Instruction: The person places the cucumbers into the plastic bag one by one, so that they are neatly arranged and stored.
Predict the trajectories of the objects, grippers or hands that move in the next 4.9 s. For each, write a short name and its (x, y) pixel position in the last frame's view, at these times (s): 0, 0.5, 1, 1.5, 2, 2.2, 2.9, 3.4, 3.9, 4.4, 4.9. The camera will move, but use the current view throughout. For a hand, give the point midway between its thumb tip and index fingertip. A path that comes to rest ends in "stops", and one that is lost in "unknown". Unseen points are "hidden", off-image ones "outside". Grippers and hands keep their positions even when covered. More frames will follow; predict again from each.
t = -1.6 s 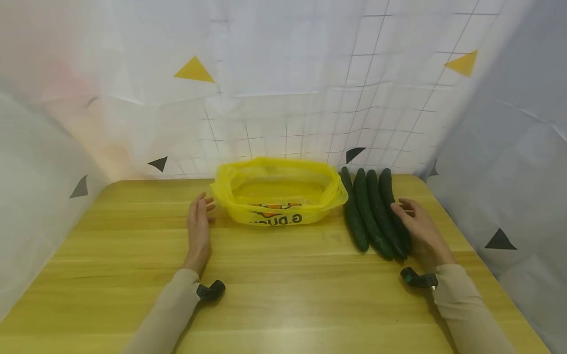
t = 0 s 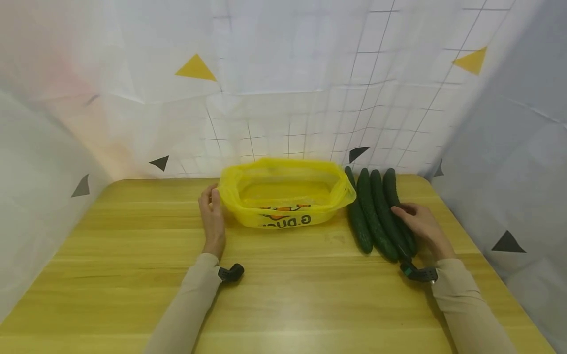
dark green cucumber: (397, 209) (401, 203) (405, 195) (402, 188) (396, 176) (394, 172) (391, 162) (397, 149) (396, 139) (370, 140) (347, 141)

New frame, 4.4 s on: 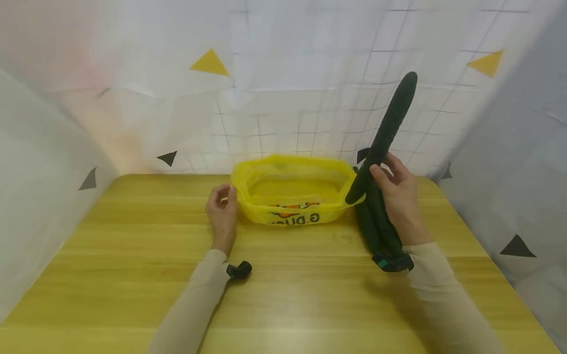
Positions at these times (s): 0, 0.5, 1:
dark green cucumber: (384, 138) (361, 138) hidden
right hand: (381, 159) (360, 162) unknown

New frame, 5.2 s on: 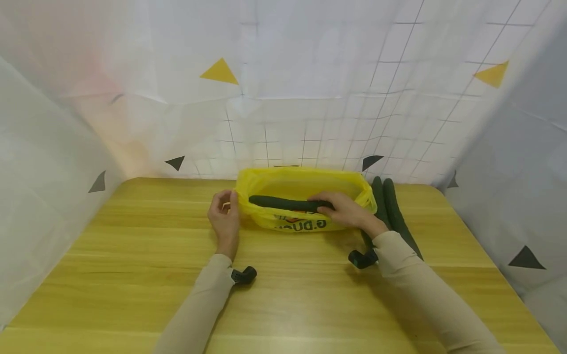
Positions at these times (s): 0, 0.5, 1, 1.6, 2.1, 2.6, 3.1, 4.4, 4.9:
dark green cucumber: (296, 206) (297, 207) (299, 211) (302, 213) stops
right hand: (318, 205) (318, 207) (318, 210) (319, 212) (332, 210) (345, 223) (350, 221) (397, 207) (413, 206)

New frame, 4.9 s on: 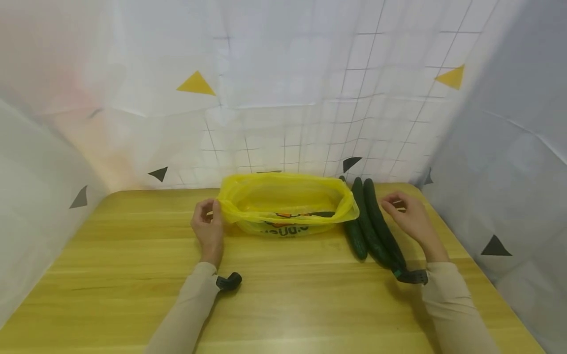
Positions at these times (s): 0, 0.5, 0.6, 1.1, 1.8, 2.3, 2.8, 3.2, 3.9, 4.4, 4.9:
right hand: (388, 203) (392, 204) (391, 205) (393, 207) (390, 214) (387, 214) (384, 215) (384, 216) (383, 217) (384, 216) (387, 215)

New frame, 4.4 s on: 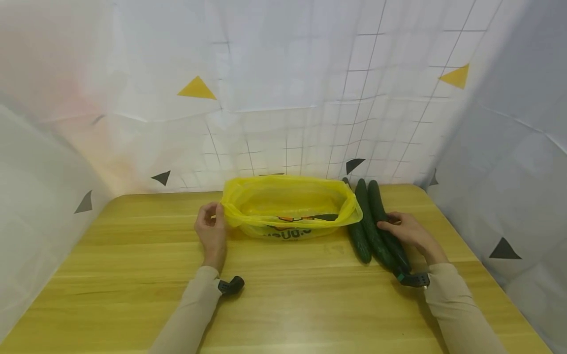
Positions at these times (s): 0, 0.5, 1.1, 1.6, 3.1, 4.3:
long dark green cucumber: (384, 226) (386, 226) (390, 222) (388, 211) (403, 166) (392, 150)
right hand: (388, 218) (391, 217) (394, 212) (394, 203) (405, 177) (385, 170)

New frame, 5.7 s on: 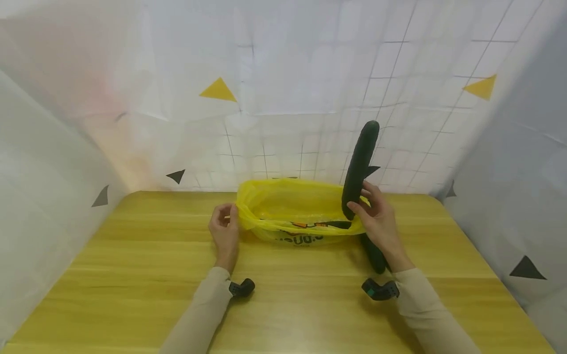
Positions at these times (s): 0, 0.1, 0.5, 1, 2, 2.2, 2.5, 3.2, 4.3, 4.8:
long dark green cucumber: (357, 171) (354, 172) (343, 179) (335, 185) (315, 198) (312, 201) (309, 201) (303, 208) (303, 216) (304, 217)
right hand: (358, 193) (357, 194) (352, 198) (348, 201) (332, 206) (329, 208) (327, 208) (321, 211) (318, 215) (318, 216)

